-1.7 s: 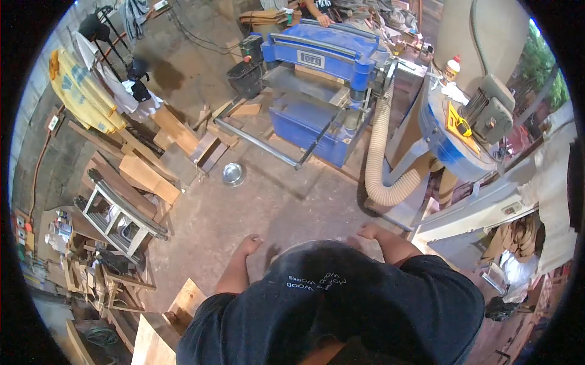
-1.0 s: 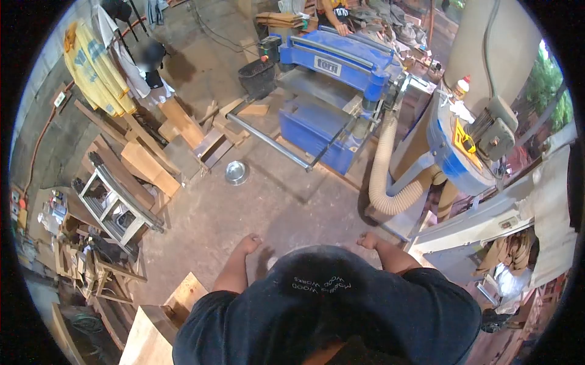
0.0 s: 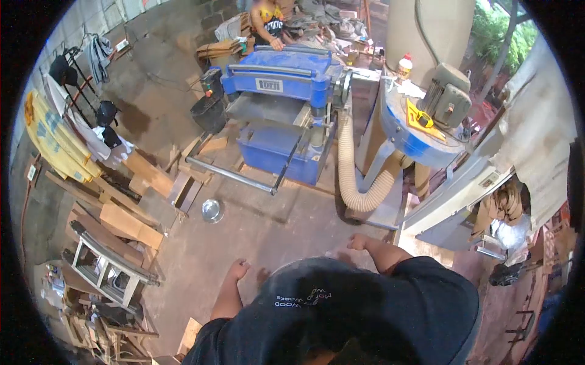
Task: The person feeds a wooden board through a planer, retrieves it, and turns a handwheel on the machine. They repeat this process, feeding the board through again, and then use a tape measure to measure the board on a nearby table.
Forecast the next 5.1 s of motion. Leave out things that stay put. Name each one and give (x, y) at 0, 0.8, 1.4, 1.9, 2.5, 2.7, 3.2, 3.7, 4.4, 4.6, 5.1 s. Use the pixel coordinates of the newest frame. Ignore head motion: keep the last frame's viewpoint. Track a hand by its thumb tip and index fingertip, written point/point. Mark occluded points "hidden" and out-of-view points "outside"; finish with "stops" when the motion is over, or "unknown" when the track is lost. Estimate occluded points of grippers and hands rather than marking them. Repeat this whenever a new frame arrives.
left hand: (251, 264)/(244, 259) (251, 264)/(246, 260) (240, 259)/(237, 254) (232, 260)/(230, 255) (244, 247)/(239, 245) (250, 237)/(244, 236) (255, 264)/(246, 265) (261, 251)/(253, 253) (238, 248)/(234, 246) (227, 256)/(224, 253) (225, 234)/(224, 231)
right hand: (346, 248)/(350, 242) (343, 247)/(349, 239) (333, 249)/(341, 241) (326, 245)/(336, 235) (345, 141)/(354, 128) (356, 96)/(361, 85) (359, 81)/(360, 72) (355, 112)/(356, 104) (352, 232)/(360, 224) (343, 236)/(352, 226) (305, 209)/(313, 195)

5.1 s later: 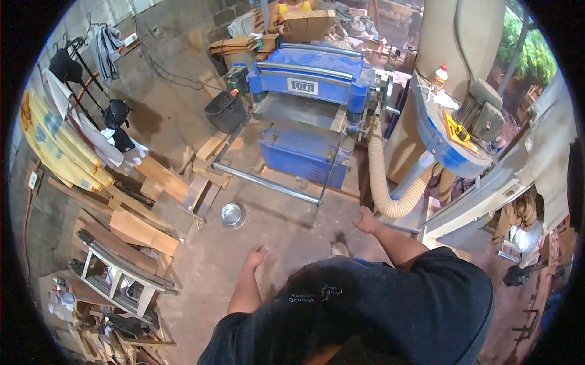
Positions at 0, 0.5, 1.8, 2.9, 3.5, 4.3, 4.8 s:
live-edge wooden board: (308, 25) (308, 25) (308, 25) (308, 25) (270, 47) (226, 55) (236, 94)
left hand: (267, 249)/(263, 245) (273, 225)/(268, 226) (312, 259)/(308, 261) (247, 210)/(248, 212) (225, 143)/(228, 145) (215, 78)/(226, 84) (218, 147)/(226, 152)
right hand: (353, 221)/(359, 206) (360, 198)/(362, 187) (348, 212)/(348, 206) (313, 169)/(313, 170) (303, 66)/(306, 75) (278, 89)/(280, 96) (291, 121)/(290, 129)

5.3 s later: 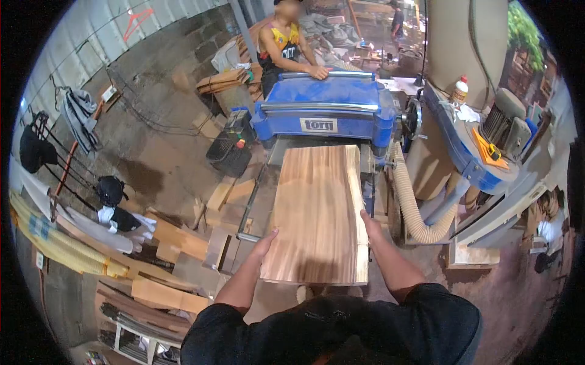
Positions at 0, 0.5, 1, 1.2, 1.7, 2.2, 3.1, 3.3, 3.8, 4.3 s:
live-edge wooden board: (317, 210) (309, 198) (309, 194) (310, 187) (310, 185) (307, 184) (312, 174) (312, 173) (329, 156) (329, 156)
left hand: (276, 229)/(282, 234) (276, 217)/(271, 216) (271, 236)/(265, 227) (276, 221)/(268, 215) (276, 215)/(270, 210) (275, 228)/(268, 211) (289, 223)/(282, 202) (290, 223)/(283, 201) (322, 264)/(310, 245) (342, 283)/(331, 264)
right hand: (361, 210)/(359, 217) (350, 204)/(351, 212) (340, 224)/(349, 233) (343, 210)/(353, 220) (344, 205)/(353, 214) (324, 240)/(337, 225) (331, 236)/(337, 209) (332, 231)/(338, 204) (365, 272)/(364, 251) (370, 273)/(364, 256)

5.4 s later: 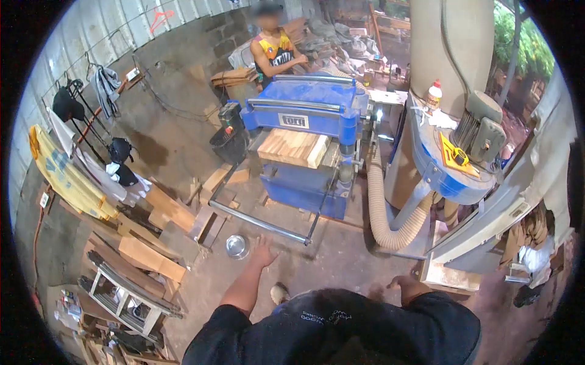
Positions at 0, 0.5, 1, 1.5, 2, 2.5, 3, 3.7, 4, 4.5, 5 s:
left hand: (279, 255)/(271, 236) (280, 270)/(274, 257) (268, 247)/(262, 229) (258, 238)/(260, 221) (244, 216)/(242, 195) (257, 231)/(256, 213) (270, 237)/(265, 220) (292, 243)/(281, 226) (287, 243)/(280, 227) stops
right hand: (376, 278)/(381, 275) (351, 275)/(355, 269) (300, 256)/(301, 233) (296, 256)/(301, 234) (302, 220)/(316, 198) (303, 244)/(310, 220) (331, 250)/(337, 240) (378, 267)/(384, 260) (358, 260)/(366, 250) (356, 258)/(365, 250) (365, 259)/(373, 252)

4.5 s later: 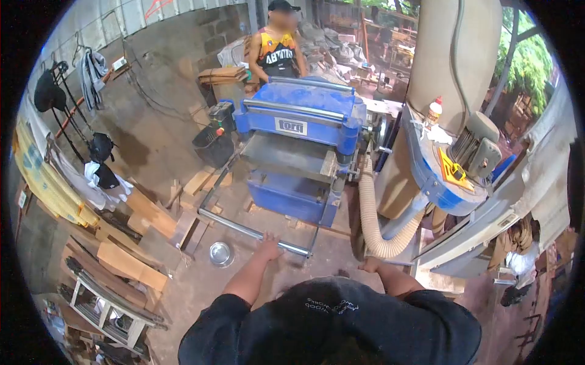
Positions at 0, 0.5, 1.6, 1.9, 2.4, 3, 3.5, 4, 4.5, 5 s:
left hand: (285, 252)/(279, 236) (287, 252)/(279, 236) (288, 249)/(281, 237) (301, 253)/(286, 241) (302, 252)/(285, 240) unknown
right hand: (356, 268)/(364, 260) (365, 270)/(370, 262) (380, 159)/(387, 149) (380, 156)/(384, 145) (384, 156)/(384, 148) (383, 156)/(385, 148) (391, 122)/(390, 120) (377, 139)/(381, 123) (339, 224)/(350, 197) (325, 243)/(342, 220)

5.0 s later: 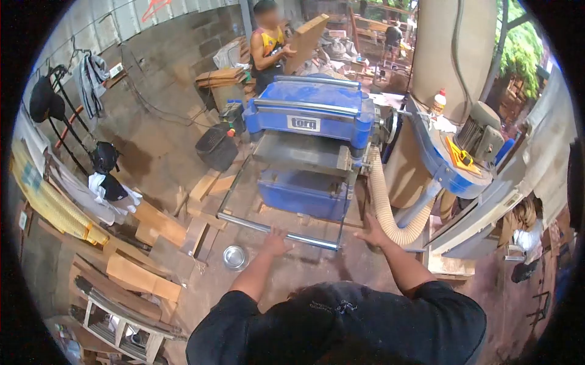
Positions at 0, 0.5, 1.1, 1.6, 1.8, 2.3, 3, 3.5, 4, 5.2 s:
live-edge wooden board: (306, 42) (306, 42) (306, 42) (306, 42) (306, 42) (306, 42) (306, 42) (265, 97) (256, 117) (294, 194)
left hand: (293, 245)/(286, 228) (299, 242)/(287, 230) (280, 233)/(276, 229) (277, 235)/(270, 226) (279, 238)/(271, 226) (276, 240)/(269, 227) (235, 185)/(236, 186) (221, 109)/(225, 116) (206, 124)/(214, 130) (252, 201)/(247, 211)
right hand: (355, 234)/(368, 211) (358, 234)/(367, 215) (336, 226)/(351, 211) (343, 224)/(356, 208) (347, 225)/(359, 211) (339, 222)/(350, 208) (302, 202)/(308, 202) (311, 112)/(311, 121) (278, 126)/(274, 131) (321, 199)/(325, 211)

